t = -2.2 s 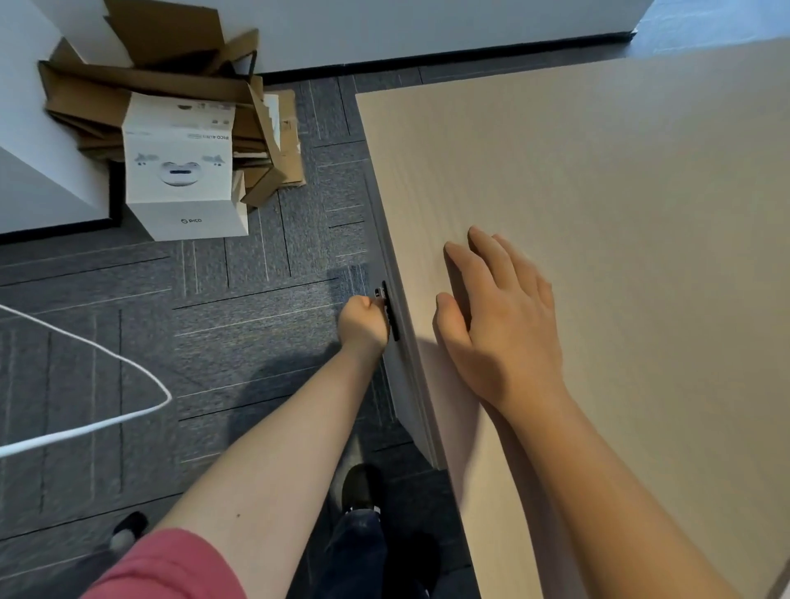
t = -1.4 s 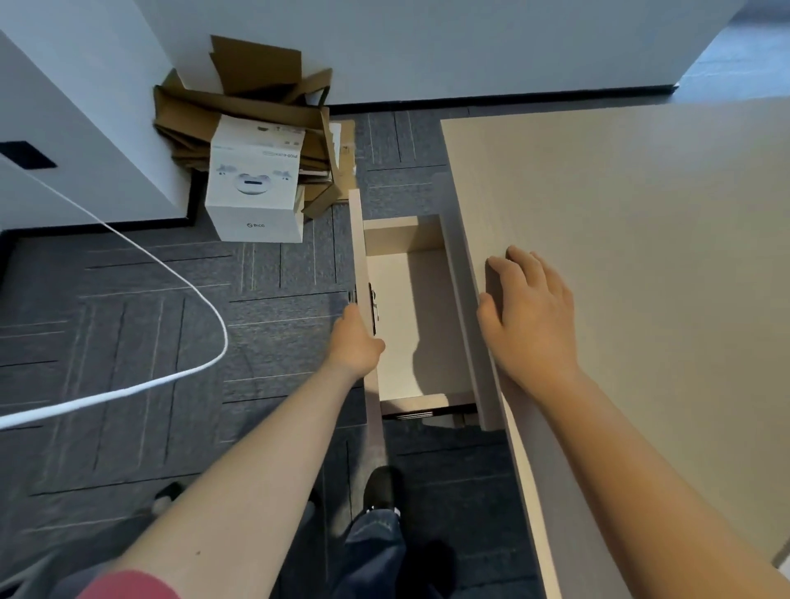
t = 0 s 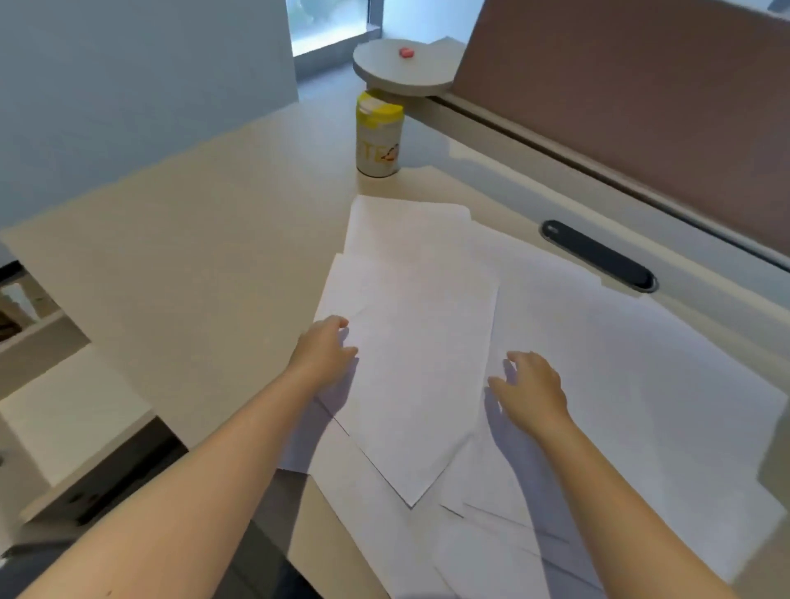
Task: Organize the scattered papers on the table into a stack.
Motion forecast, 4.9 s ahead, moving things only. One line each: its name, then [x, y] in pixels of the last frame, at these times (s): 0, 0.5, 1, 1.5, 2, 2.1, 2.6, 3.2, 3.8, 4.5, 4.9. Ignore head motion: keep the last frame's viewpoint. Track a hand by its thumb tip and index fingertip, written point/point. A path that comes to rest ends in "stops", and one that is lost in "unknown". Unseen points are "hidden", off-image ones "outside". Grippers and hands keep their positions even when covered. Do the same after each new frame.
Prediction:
stack of white paper sheets: [475, 383] [485, 396] [493, 400] [492, 409] [472, 409] [467, 408] [437, 401] [447, 392] [451, 367] [453, 332] [449, 339]
left hand: [351, 343]/[345, 322] [382, 355]/[364, 361] [442, 351]/[428, 348] [455, 350]/[406, 304] [422, 355]/[370, 323] [418, 354]/[370, 332] [362, 363]/[342, 358] [347, 334]/[344, 345] [359, 305]/[362, 319] [409, 280]/[393, 250] [385, 288]/[374, 282]
right hand: [492, 372]/[506, 358] [459, 379]/[474, 358] [537, 391]/[577, 369] [528, 393]/[579, 369] [536, 396]/[576, 387] [526, 390]/[557, 378] [514, 407]/[505, 405] [541, 411]/[545, 411] [588, 356]/[583, 362] [513, 297]/[537, 285] [510, 327]/[541, 318]

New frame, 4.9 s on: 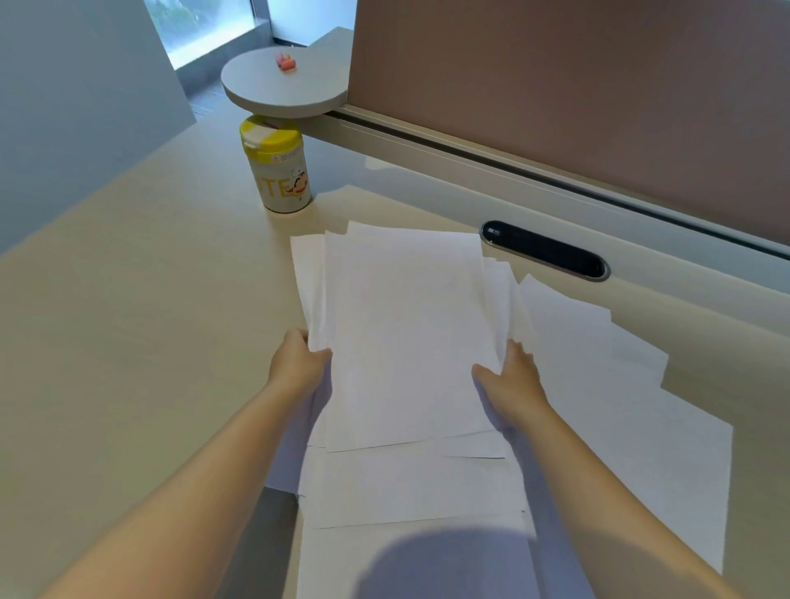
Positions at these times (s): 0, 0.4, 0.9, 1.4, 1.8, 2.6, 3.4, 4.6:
stack of white paper sheets: [410, 389] [394, 401] [392, 414] [399, 416] [417, 395] [548, 484] [591, 511] [482, 479]
left hand: [324, 350]/[311, 342] [311, 377]/[301, 369] [309, 389]/[311, 378] [350, 371]/[329, 356] [339, 346]/[333, 342] [453, 401]/[438, 406] [530, 430]/[511, 418] [388, 432]/[386, 449]
right hand: [473, 362]/[502, 338] [493, 363]/[506, 351] [480, 387]/[474, 384] [450, 392]/[461, 395] [497, 381]/[502, 360] [666, 510]/[709, 557] [680, 501]/[683, 494] [553, 437]/[572, 401]

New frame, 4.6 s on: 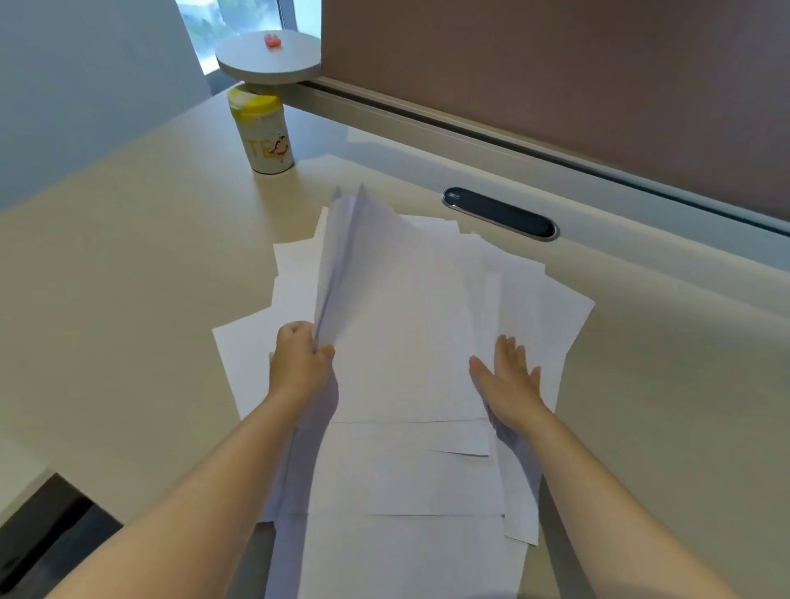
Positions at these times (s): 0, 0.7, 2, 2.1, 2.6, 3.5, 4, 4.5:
stack of white paper sheets: [405, 389] [370, 382] [387, 346] [383, 339] [377, 344] [397, 346] [421, 342] [392, 342]
left hand: [324, 342]/[319, 352] [281, 342]/[270, 344] [318, 308]/[308, 306] [314, 299]/[305, 301] [271, 299]/[258, 292] [295, 274]/[278, 272] [336, 289]/[311, 270] [276, 328]/[276, 325]
right hand: [472, 357]/[500, 335] [443, 358]/[442, 349] [449, 326]/[447, 315] [448, 326]/[452, 325] [444, 316]/[446, 313] [474, 342]/[475, 320] [507, 342]/[512, 326] [477, 339]/[479, 316]

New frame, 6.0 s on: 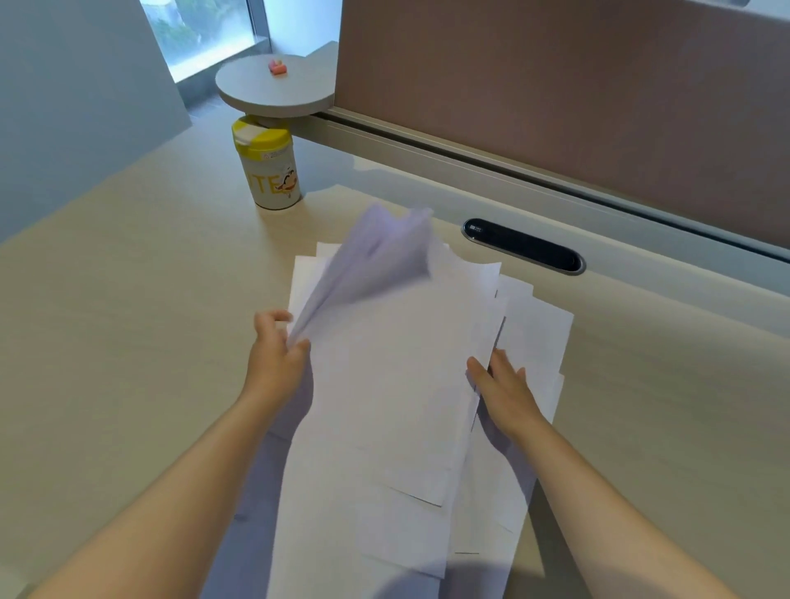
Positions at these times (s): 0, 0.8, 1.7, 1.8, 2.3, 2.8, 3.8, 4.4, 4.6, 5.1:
stack of white paper sheets: [389, 401] [379, 372] [406, 409] [411, 418] [415, 388] [438, 134] [418, 242] [394, 227] [392, 238] [395, 208]
left hand: [303, 336]/[294, 313] [301, 306]/[296, 306] [333, 354]/[321, 360] [349, 370]/[325, 372] [342, 384]/[335, 375] [318, 195]/[322, 171] [328, 278]/[312, 239] [292, 229]/[284, 180] [314, 256]/[309, 207] [330, 201]/[323, 178]
right hand: [473, 356]/[478, 333] [471, 323]/[484, 310] [482, 373]/[487, 381] [473, 383]/[480, 390] [491, 385]/[481, 378] [542, 204]/[538, 186] [517, 296]/[525, 249] [493, 255]/[504, 218] [477, 264]/[480, 214] [457, 215]/[476, 190]

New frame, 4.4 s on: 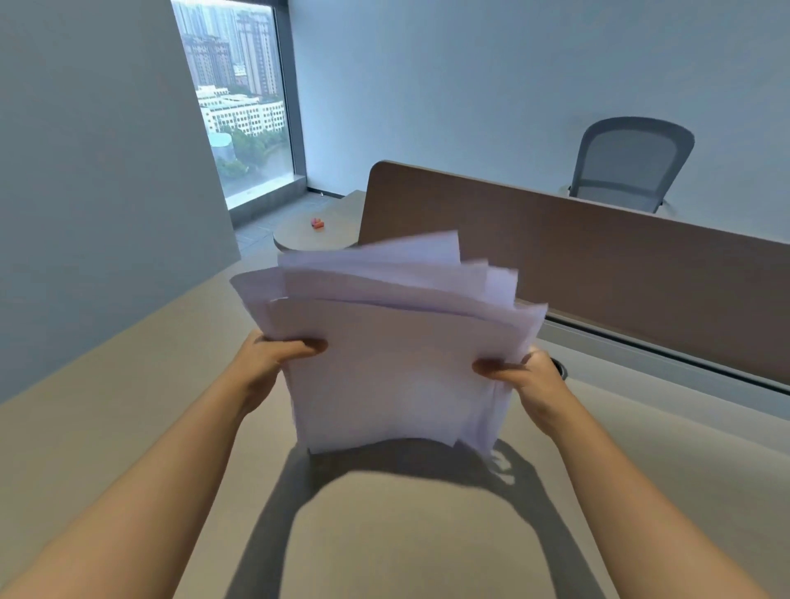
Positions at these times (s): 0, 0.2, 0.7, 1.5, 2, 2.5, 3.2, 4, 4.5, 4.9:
stack of white paper sheets: [395, 352] [394, 359] [397, 336] [404, 348] [402, 348] [401, 344] [402, 348] [420, 347] [426, 357] [401, 371]
left hand: [327, 355]/[323, 321] [338, 372]/[337, 337] [351, 329]/[347, 314] [335, 342]/[342, 313] [344, 316]/[343, 288] [345, 280]/[341, 262] [353, 301]/[348, 272] [368, 366]/[373, 339] [380, 382]/[378, 357] [347, 316]/[358, 321]
right hand: [467, 372]/[472, 346] [453, 380]/[455, 343] [441, 342]/[453, 325] [460, 388]/[471, 353] [460, 340]/[470, 314] [461, 313]/[473, 295] [472, 294]/[487, 257] [457, 378]/[475, 354] [470, 376]/[479, 365] [504, 355]/[544, 331]

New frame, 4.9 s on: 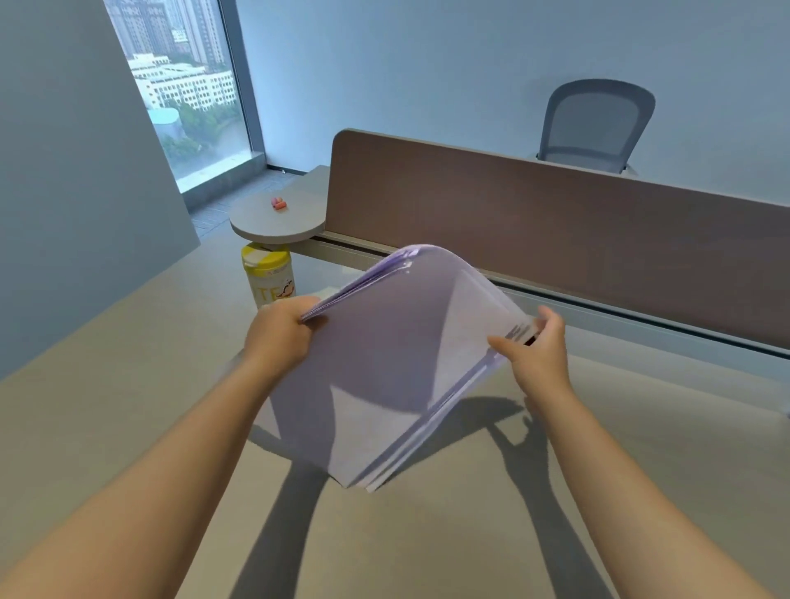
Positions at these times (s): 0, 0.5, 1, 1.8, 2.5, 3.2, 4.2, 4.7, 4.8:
stack of white paper sheets: [383, 361] [386, 354] [379, 310] [381, 343] [373, 358] [375, 356] [372, 330] [371, 334] [373, 338]
left hand: [318, 306]/[331, 310] [280, 316]/[204, 272] [288, 316]/[282, 303] [294, 354]/[284, 318] [282, 349]/[279, 320] [258, 289]/[267, 298] [283, 309]/[284, 298] [305, 367]/[293, 347] [296, 368]/[288, 352]
right hand: [489, 334]/[529, 306] [472, 340]/[470, 340] [462, 324]/[461, 311] [458, 358]/[468, 336] [471, 329]/[499, 278] [465, 328]/[483, 291] [462, 307]/[469, 294] [446, 374]/[446, 360] [447, 366]/[444, 355]

